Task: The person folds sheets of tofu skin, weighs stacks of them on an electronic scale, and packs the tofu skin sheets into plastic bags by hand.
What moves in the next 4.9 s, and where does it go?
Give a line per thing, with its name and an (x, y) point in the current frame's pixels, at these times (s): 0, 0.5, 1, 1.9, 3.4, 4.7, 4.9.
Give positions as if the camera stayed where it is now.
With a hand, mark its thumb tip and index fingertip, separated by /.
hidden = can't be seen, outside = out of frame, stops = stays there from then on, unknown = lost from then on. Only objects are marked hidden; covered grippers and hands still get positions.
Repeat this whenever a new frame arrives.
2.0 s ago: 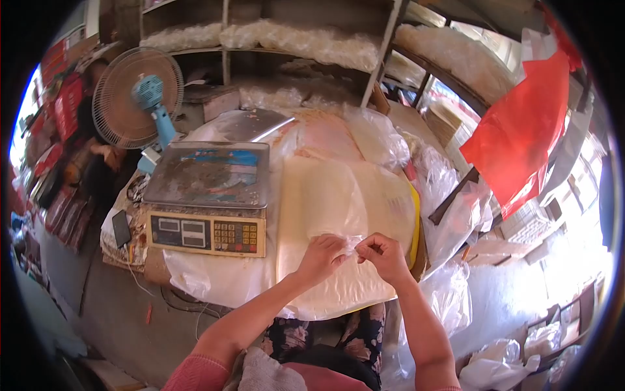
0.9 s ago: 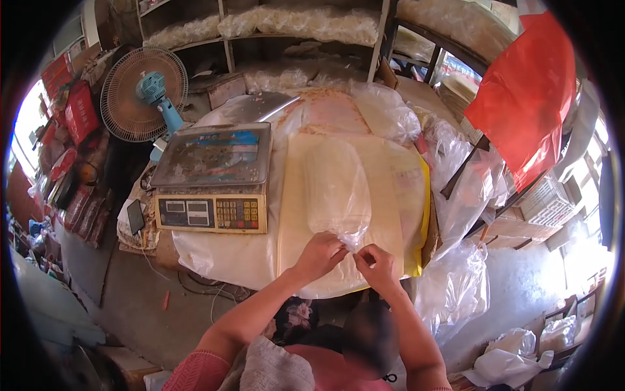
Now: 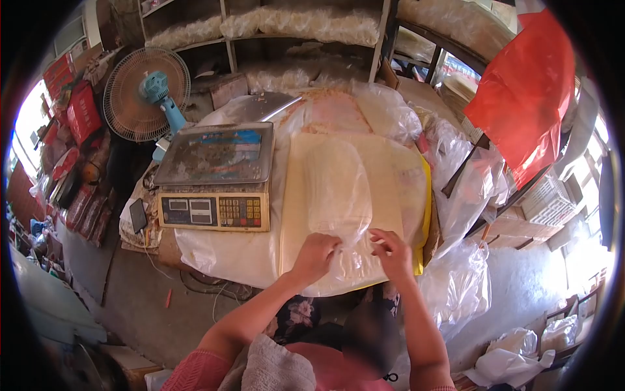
clear plastic bag: (340, 200) (334, 200) (336, 219) (331, 198) (319, 239) (426, 132) (433, 126)
stack of folded tofu skins: (339, 186) (339, 186) (339, 186) (339, 186) (312, 215) (193, 142) (180, 159)
left hand: (336, 249)/(337, 240) (329, 261)/(331, 256) (331, 308)/(328, 303) (303, 254)/(301, 221) (295, 218)/(295, 206) (169, 140)/(175, 141) (162, 148)/(169, 151)
right hand: (374, 244)/(371, 239) (369, 235)/(368, 233) (364, 254)/(366, 250) (361, 238)/(366, 225) (341, 250)/(353, 243) (474, 145)/(476, 127) (442, 137)/(435, 119)

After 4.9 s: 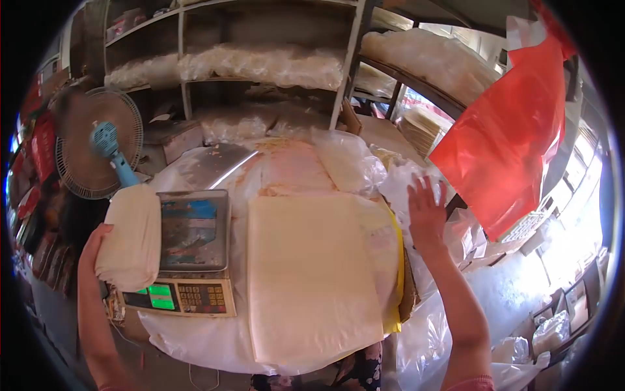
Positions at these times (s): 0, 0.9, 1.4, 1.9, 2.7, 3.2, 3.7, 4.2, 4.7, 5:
clear plastic bag: (406, 186) (412, 200) stops
tofu skin sheet: (311, 274) (311, 274) (311, 274) (311, 274) (311, 274) (325, 264) (339, 222) (324, 282) (330, 272) (353, 315)
left hand: (110, 227)/(119, 228) outside unknown
right hand: (419, 203)/(411, 185) outside unknown

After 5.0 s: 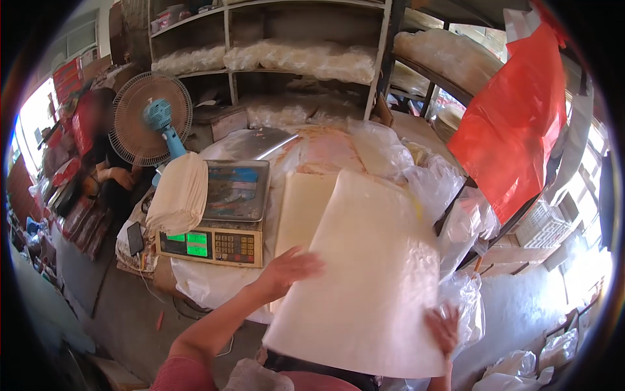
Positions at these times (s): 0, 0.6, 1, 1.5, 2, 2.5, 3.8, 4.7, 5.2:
tofu skin sheet: (366, 279) (388, 276) (391, 305) (340, 290) (337, 247) (331, 243) (333, 270) (337, 268) (331, 267)
left hand: (302, 276)/(318, 277) (324, 205)/(331, 192) (308, 263)/(313, 261) (266, 284)/(270, 272) (285, 260)/(271, 239) (317, 293)/(310, 264) (299, 273)/(286, 253) (322, 266)/(312, 245) (286, 249)/(284, 228)
right hand: (431, 323)/(429, 318) (527, 279)/(522, 255) (488, 280)/(487, 283) (441, 304)/(429, 296) (391, 256)/(393, 255) (353, 278)/(352, 261) (362, 285)/(368, 278) (369, 269)/(380, 263) (356, 283)/(359, 263)

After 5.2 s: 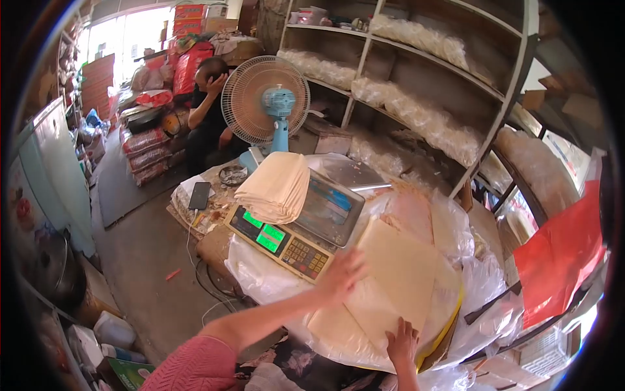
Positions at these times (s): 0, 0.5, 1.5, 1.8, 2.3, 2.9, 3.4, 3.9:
pile of flat tofu skin sheets: (376, 288) (376, 288) (376, 288) (376, 288) (376, 288) (376, 288) (486, 254) (392, 310)
tofu skin sheet: (376, 313) (379, 317) (332, 217) (332, 217) hidden hidden hidden hidden
folded tofu skin sheet: (274, 179) (271, 177) (287, 118) (335, 211) (337, 215) stops
left hand: (355, 282)/(365, 264) (292, 191)/(272, 179) (276, 118)/(277, 107) (316, 209)/(314, 196) (321, 257)/(327, 233) (333, 313)/(328, 309) (356, 329)/(359, 324) (339, 315)/(345, 310)
right hand: (389, 335)/(400, 320) (386, 344)/(399, 337) (376, 262)/(387, 248) (374, 289)/(385, 278) (360, 364)/(362, 338) (346, 358)/(360, 330) (512, 269)/(520, 264) (370, 372)/(365, 363)

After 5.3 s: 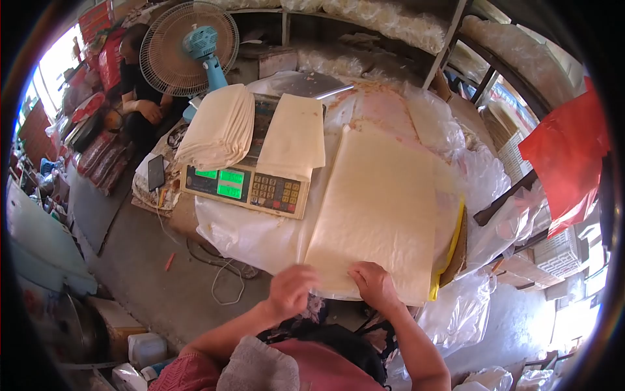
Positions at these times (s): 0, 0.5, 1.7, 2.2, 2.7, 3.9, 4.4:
tofu skin sheet: (376, 213) (424, 158) (396, 203) (499, 143) (487, 247) (389, 233) (394, 225)
left hand: (307, 285)/(317, 282) (338, 284)/(345, 267) (356, 286)/(359, 261) (399, 260)/(403, 232) (383, 247)/(400, 226) (327, 240)/(328, 233) (358, 263)/(358, 231)
right hand: (350, 277)/(352, 273) (474, 206)/(473, 198) (428, 268)/(427, 264) (599, 173)/(598, 168) (574, 114)/(573, 112) (427, 294)/(427, 284) (433, 258)/(445, 246)

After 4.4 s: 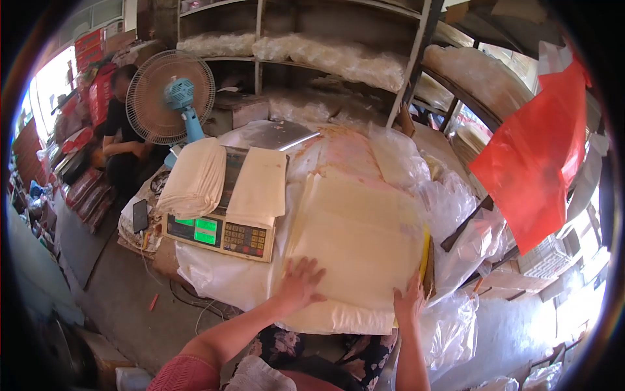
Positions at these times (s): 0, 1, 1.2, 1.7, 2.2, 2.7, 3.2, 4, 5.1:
tofu skin sheet: (356, 262) (342, 262) (342, 262) (342, 262) (342, 262) (360, 264) (340, 280) (352, 267) (328, 183)
folded tofu skin sheet: (193, 171) (271, 162) (298, 85) (264, 182) (255, 186) stops
left hand: (324, 299)/(322, 270) (259, 160)/(249, 155) (276, 104)/(267, 91) (249, 185)/(245, 168) (305, 296)/(312, 266) (305, 276)/(300, 244) (310, 283)/(302, 260) (333, 262)/(323, 241) (200, 173)/(187, 169)
right hand: (397, 289)/(409, 276) (352, 288)/(355, 271) (353, 289)/(355, 271) (352, 289)/(355, 271) (352, 288)/(355, 270) (353, 288)/(348, 264) (369, 295)/(375, 287) (381, 277)/(389, 275) (349, 205)/(355, 182)

